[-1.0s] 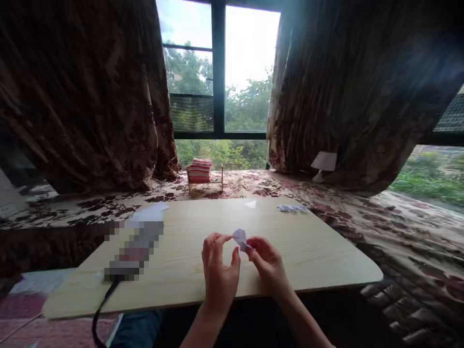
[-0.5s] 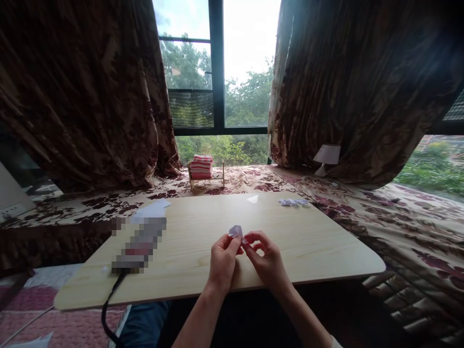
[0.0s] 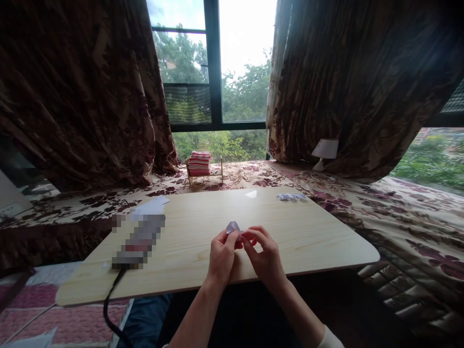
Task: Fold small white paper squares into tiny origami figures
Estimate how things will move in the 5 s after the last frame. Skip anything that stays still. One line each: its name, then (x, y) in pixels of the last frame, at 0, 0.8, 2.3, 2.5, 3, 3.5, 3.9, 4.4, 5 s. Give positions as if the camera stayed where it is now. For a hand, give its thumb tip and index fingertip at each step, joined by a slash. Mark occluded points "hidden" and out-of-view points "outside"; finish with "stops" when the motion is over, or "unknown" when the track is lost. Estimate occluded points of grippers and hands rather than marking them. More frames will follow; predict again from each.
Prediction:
left hand: (238, 230)/(242, 236) (239, 233)/(242, 240) (245, 234)/(247, 237) (247, 234)/(247, 237) (245, 231)/(246, 234) (242, 230)/(245, 233) (239, 232)/(243, 236) stops
right hand: (244, 239)/(241, 238) (246, 236)/(243, 240) (251, 230)/(246, 235) (246, 233)/(245, 239) (254, 230)/(248, 233) (243, 237)/(241, 238) stops

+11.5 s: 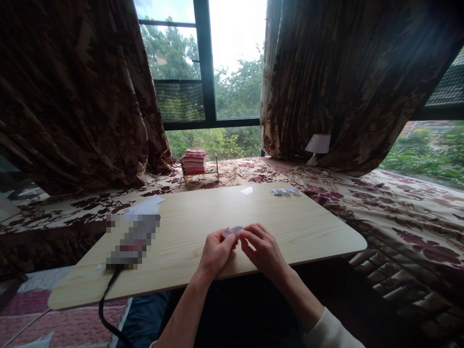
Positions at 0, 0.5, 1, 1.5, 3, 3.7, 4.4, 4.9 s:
small white origami figure: (233, 232) (232, 232) (233, 233) (232, 231) (237, 239) (238, 242) (238, 242) (234, 240)
left hand: (236, 235)/(236, 244) (235, 231)/(237, 239) (239, 233)/(239, 241) (234, 228)/(236, 232) (240, 234)/(243, 244) (238, 236)/(241, 245) (239, 236)/(241, 245) (241, 236)/(242, 242)
right hand: (245, 238)/(237, 242) (246, 229)/(243, 237) (239, 234)/(240, 242) (240, 233)/(238, 239) (244, 235)/(243, 240) (246, 237)/(238, 243) (243, 237)/(241, 244) (241, 234)/(240, 243)

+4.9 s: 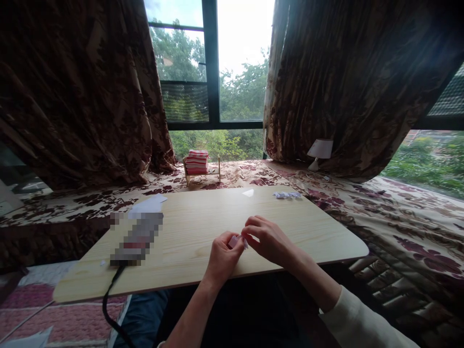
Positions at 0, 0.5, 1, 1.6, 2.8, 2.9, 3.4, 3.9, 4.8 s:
small white origami figure: (238, 241) (235, 241) (238, 237) (238, 236) (236, 229) (237, 230) (238, 229) (237, 230) (236, 232)
left hand: (245, 237)/(246, 242) (246, 238)/(246, 246) (245, 236)/(246, 244) (245, 237)/(243, 245) (225, 225)/(230, 232) (229, 226)/(232, 234) stops
right hand: (245, 235)/(244, 243) (244, 236)/(244, 242) (244, 232)/(245, 241) (244, 233)/(244, 240) (249, 238)/(244, 238) (248, 239)/(241, 240) (255, 229)/(250, 228) (247, 236)/(240, 229) (242, 238)/(240, 239)

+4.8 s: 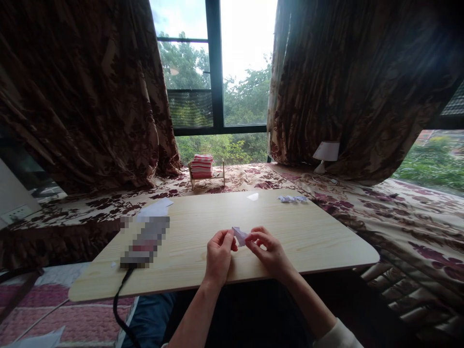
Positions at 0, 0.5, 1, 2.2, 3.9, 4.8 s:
small white origami figure: (241, 236) (278, 218) hidden (313, 204) stops
white paper sheet: (155, 209) (155, 209) (155, 209) (155, 209) (148, 210) (238, 230)
left hand: (233, 230)/(237, 237) (235, 232)/(237, 232) (241, 234)/(239, 232) (241, 234)/(239, 233) (152, 205)/(152, 202) (241, 226)/(244, 231)
right hand: (247, 242)/(245, 243) (286, 220)/(284, 222) unknown

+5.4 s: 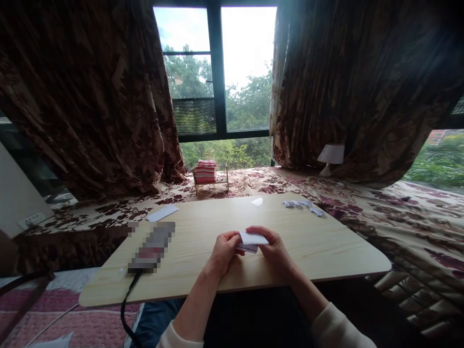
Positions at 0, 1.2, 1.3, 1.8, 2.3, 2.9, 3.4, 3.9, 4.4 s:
right hand: (251, 239)/(247, 233) (254, 243)/(241, 239) (253, 243)/(241, 240) (260, 226)/(253, 239) (251, 233)/(251, 235) (253, 232)/(252, 237) (255, 230)/(256, 227) stops

